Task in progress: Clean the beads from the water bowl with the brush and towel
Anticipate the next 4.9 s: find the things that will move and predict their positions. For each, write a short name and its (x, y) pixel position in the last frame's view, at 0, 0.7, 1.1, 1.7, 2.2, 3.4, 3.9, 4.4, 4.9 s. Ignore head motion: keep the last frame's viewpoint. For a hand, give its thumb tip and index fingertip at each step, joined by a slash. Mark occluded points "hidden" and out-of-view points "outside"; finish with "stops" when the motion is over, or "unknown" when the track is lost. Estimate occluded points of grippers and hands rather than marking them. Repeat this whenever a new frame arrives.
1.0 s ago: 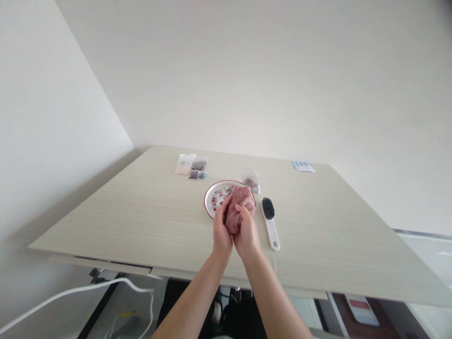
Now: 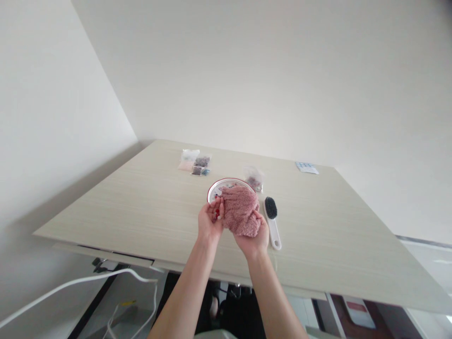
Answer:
pink fluffy towel: (239, 210) (231, 225) (226, 246) (230, 248) stops
handful of dark red beads: hidden (200, 212) (201, 218) (222, 195) (240, 176) hidden hidden hidden hidden
left hand: (214, 204)/(213, 201) (200, 201)/(201, 190) (201, 207)/(202, 205) (209, 201)/(213, 196) (237, 168)/(242, 166) unknown
right hand: (252, 210)/(245, 200) (240, 226)/(238, 217) (238, 247)/(244, 227) (255, 213)/(254, 205) (257, 183)/(252, 162) (255, 185)/(245, 171) (255, 181)/(248, 172) (262, 177)/(260, 174) (276, 201)/(276, 212)

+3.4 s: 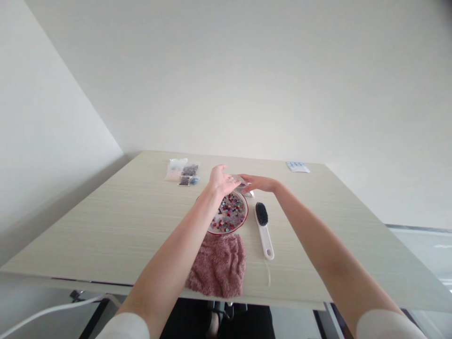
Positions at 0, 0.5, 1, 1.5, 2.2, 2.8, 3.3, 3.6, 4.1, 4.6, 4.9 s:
handful of pale lilac-grey beads: hidden hidden hidden hidden hidden hidden hidden hidden (212, 207) (211, 213) (210, 217)
right hand: (242, 193)/(232, 178) (243, 188)/(236, 179) (250, 183)/(248, 180) (265, 208)/(267, 220) (273, 218)/(274, 232) (271, 217)/(270, 231) (270, 217)/(269, 231) (270, 217)/(269, 230) (270, 217)/(269, 230) (270, 218)/(269, 231) (269, 218)/(268, 224)

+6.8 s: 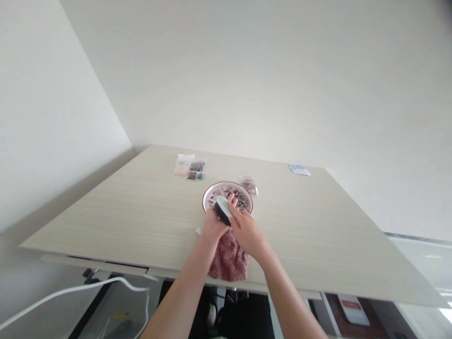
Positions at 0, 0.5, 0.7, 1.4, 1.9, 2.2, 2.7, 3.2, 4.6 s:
white brush with black bristles: (229, 217) (226, 213) (223, 212) (237, 207) (236, 206) (229, 207) (225, 213) stops
right hand: (231, 217)/(227, 201) (227, 218)/(224, 200) (225, 216)/(223, 198) (239, 209)/(238, 192) (238, 209)/(238, 191) (231, 211)/(227, 193) (224, 216)/(221, 200) stops

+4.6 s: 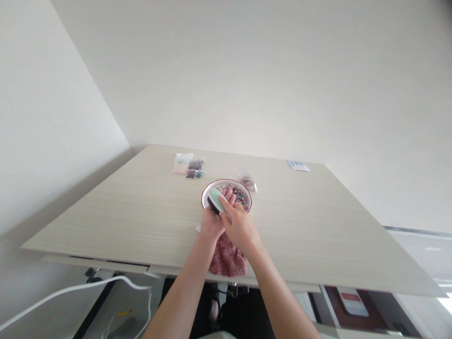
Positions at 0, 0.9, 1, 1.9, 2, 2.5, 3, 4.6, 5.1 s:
pink fluffy towel: (227, 255) (227, 255) (227, 255) (227, 255) (227, 255) (228, 243) (220, 235) (237, 216) (236, 213)
white brush with black bristles: (222, 209) (218, 213) (223, 210) (268, 215) (269, 216) (275, 213) stops
handful of pale lilac-grey beads: hidden hidden (213, 217) hidden hidden hidden hidden (239, 217) (238, 217)
left hand: (215, 199)/(222, 189) (213, 202)/(219, 192) (214, 203)/(220, 193) (211, 212)/(214, 225) (215, 215)/(219, 229) (221, 218)/(225, 231) (217, 218)/(222, 225) (206, 207)/(214, 202) (223, 213)/(224, 203)
right hand: (224, 215)/(220, 197) (220, 216)/(217, 200) (226, 209)/(222, 198) (266, 215)/(268, 212) (267, 215)/(269, 216) (244, 237)/(249, 243) (230, 238)/(224, 242) unknown

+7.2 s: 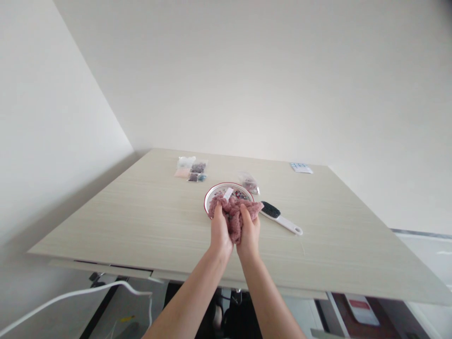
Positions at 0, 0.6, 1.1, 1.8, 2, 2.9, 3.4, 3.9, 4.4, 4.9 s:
pink fluffy towel: (234, 215) (236, 209) (235, 209) (233, 208) (236, 209) (249, 208) (248, 210) (253, 215) (228, 244) (226, 249)
handful of pale lilac-grey beads: hidden hidden hidden (230, 209) (233, 211) hidden hidden (217, 218) (191, 226) (194, 227)
left hand: (223, 201)/(232, 197) (231, 207)/(239, 209) (230, 208)/(240, 212) (216, 202)/(223, 194) (220, 201)/(226, 195) (241, 204)/(246, 197) (231, 203)/(235, 199) (217, 208)/(214, 208) (194, 212)/(191, 220) (198, 215)/(193, 221)
right hand: (241, 206)/(241, 203) (234, 210)/(232, 211) (233, 211)/(231, 211) (253, 200)/(243, 197) (244, 205)/(240, 199) (246, 211)/(240, 205) (252, 213)/(249, 209) (254, 219)/(248, 216) (235, 244)/(243, 229) (240, 257)/(238, 254)

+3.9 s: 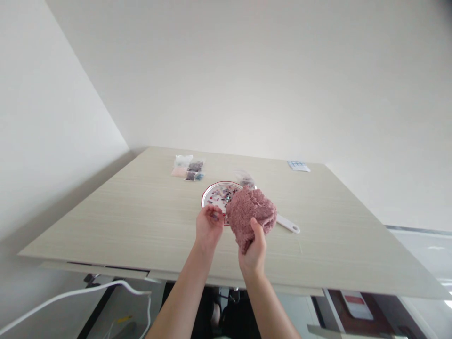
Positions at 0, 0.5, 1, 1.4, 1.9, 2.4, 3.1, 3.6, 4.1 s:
pink fluffy towel: (250, 215) (225, 243) (223, 248) (222, 248) (226, 239) (221, 243) (231, 250) stops
handful of pale lilac-grey beads: (214, 218) (188, 226) (190, 227) (182, 225) (186, 226) (185, 228) (221, 187) (238, 177) hidden
left hand: (214, 207)/(211, 207) (191, 212)/(187, 220) (195, 214)/(190, 221) (187, 212)/(183, 220) (191, 214)/(186, 221) (192, 216)/(186, 221) (224, 178)/(226, 175) (234, 169)/(237, 166) (237, 168)/(239, 164)
right hand: (251, 219)/(245, 215) (232, 244)/(240, 228) (237, 256)/(235, 253) (240, 239)/(240, 238) (218, 259)/(211, 244) (230, 251)/(223, 252) (254, 180)/(249, 175) (250, 174)/(251, 181) (247, 176)/(248, 178)

